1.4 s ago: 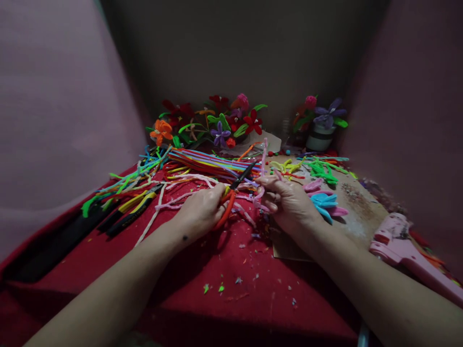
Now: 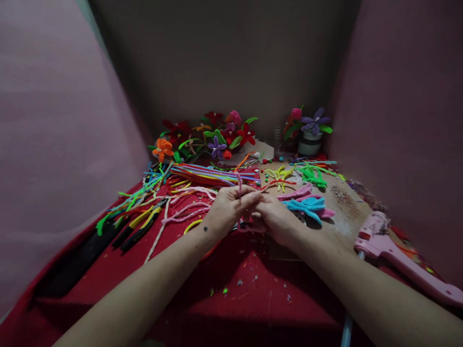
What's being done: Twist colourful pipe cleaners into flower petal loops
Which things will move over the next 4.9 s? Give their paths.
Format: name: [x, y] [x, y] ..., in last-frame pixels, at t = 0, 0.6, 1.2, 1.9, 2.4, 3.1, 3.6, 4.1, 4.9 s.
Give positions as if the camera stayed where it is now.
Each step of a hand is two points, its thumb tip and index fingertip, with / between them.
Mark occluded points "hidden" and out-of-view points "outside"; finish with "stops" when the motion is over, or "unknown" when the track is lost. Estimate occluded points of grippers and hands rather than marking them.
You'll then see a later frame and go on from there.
pink pipe cleaner flower piece: [246, 200] [234, 200] [228, 210] [242, 194] [238, 190] [237, 192] [239, 194] [237, 199] [242, 199]
left hand: [260, 192]/[260, 196] [221, 169]/[223, 178] [217, 171]/[219, 181] [249, 199]/[245, 205] [243, 192]/[239, 195] [241, 190]/[238, 193] [244, 199]/[239, 199] [237, 185]/[230, 189] [229, 180]/[229, 185]
right hand: [248, 205]/[245, 206] [237, 210]/[238, 214] [231, 230]/[240, 240] [238, 210]/[246, 222] [245, 203]/[239, 203] [241, 203]/[244, 211] [240, 211]/[243, 222] [237, 210]/[245, 216] [240, 205]/[248, 215]

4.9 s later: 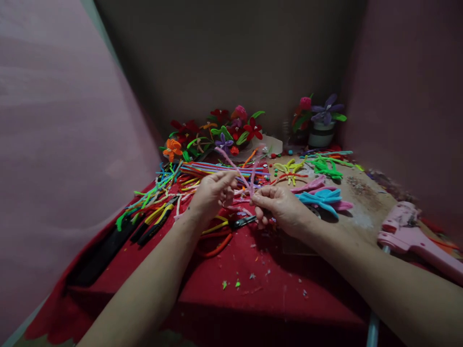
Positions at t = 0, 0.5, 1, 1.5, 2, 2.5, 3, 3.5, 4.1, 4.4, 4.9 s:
left hand: [236, 173]/[237, 179] [252, 187]/[249, 192] [249, 188]/[245, 190] [254, 191]/[249, 194] [257, 191]/[255, 193] [253, 201]/[253, 207] [252, 199]/[249, 204] [251, 197]/[255, 192] [251, 192]/[247, 199] [251, 190]/[247, 197] [253, 194]/[247, 201]
right hand: [249, 197]/[258, 207] [249, 202]/[254, 211] [251, 199]/[256, 209] [253, 199]/[257, 209] [256, 198]/[256, 203] [255, 207]/[260, 214] [258, 201]/[256, 209] [253, 196]/[255, 206] stops

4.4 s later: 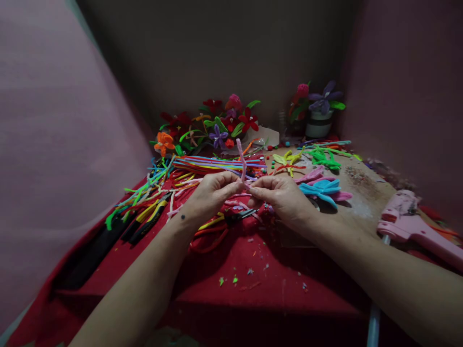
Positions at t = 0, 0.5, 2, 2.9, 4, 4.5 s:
pink pipe cleaner flower piece: [245, 183] [245, 184] [246, 189] [246, 199] [250, 190] [250, 188]
left hand: [247, 183]/[243, 190] [249, 187]/[243, 195] [248, 195]/[245, 201] [245, 202]/[242, 206] [250, 193]/[247, 196] [248, 184]/[243, 186]
right hand: [246, 189]/[250, 196] [249, 188]/[252, 192] [248, 192]/[242, 196] [249, 203]/[251, 212] [252, 192]/[258, 195] [252, 196]/[257, 200]

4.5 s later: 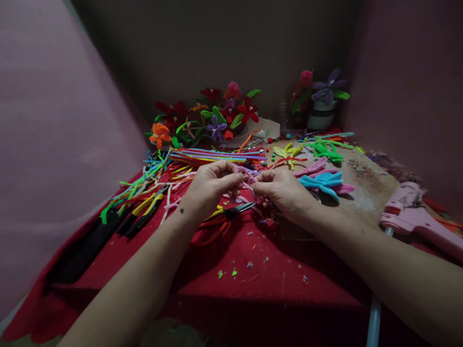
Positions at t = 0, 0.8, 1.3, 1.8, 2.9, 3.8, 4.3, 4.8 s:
pink pipe cleaner flower piece: [250, 180] [252, 183] [255, 185] [259, 179] [260, 181] [256, 179] [255, 182] [254, 177]
left hand: [247, 176]/[242, 178] [257, 190]/[252, 196] [255, 187]/[248, 196] [265, 197]/[259, 193] [260, 185]/[257, 189] [257, 184]/[254, 190] [258, 185]/[253, 190] [250, 177]/[249, 184]
right hand: [251, 189]/[256, 192] [249, 187]/[257, 192] [250, 190]/[259, 195] [256, 179]/[260, 180] [257, 179]/[261, 180] [256, 174]/[259, 173] [256, 174]/[261, 166] [253, 178]/[254, 174]

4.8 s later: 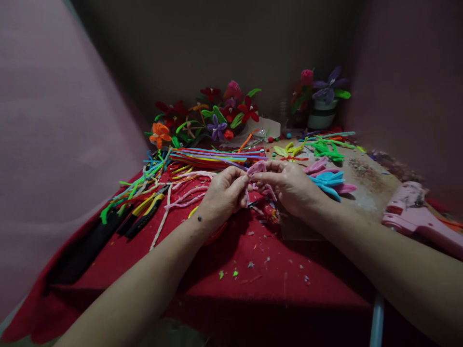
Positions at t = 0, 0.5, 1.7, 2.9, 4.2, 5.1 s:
pink pipe cleaner flower piece: [255, 176] [248, 171] [251, 177] [258, 181] [251, 184] [251, 185]
left hand: [251, 177]/[250, 184] [245, 177]/[243, 180] [255, 178]/[254, 178] [257, 185]/[258, 191] [255, 188]/[252, 189] [249, 175]/[248, 177]
right hand: [254, 178]/[255, 174] [254, 173]/[256, 178] [250, 176]/[259, 186] [260, 170]/[262, 174] [251, 184]/[252, 187] [246, 186]/[250, 194]

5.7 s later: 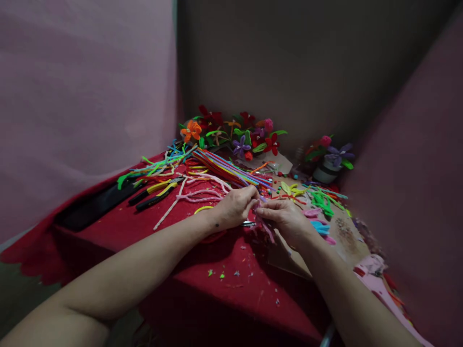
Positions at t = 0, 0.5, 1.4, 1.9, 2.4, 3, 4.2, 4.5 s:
pink pipe cleaner flower piece: [260, 208] [267, 204] [271, 209] [271, 193] [268, 196] [268, 197] [268, 199] [267, 192]
left hand: [257, 203]/[259, 205] [265, 215]/[259, 222] [266, 207]/[265, 208] [269, 203]/[266, 207] [266, 202]/[264, 205] [265, 199]/[261, 203] [267, 197]/[263, 200] [264, 195]/[260, 198]
right hand: [256, 211]/[257, 217] [262, 202]/[265, 209] [273, 201]/[274, 201] [267, 187]/[271, 189] [265, 195]/[265, 198] [267, 197]/[268, 200] [267, 201]/[267, 200] [268, 201]/[270, 198]

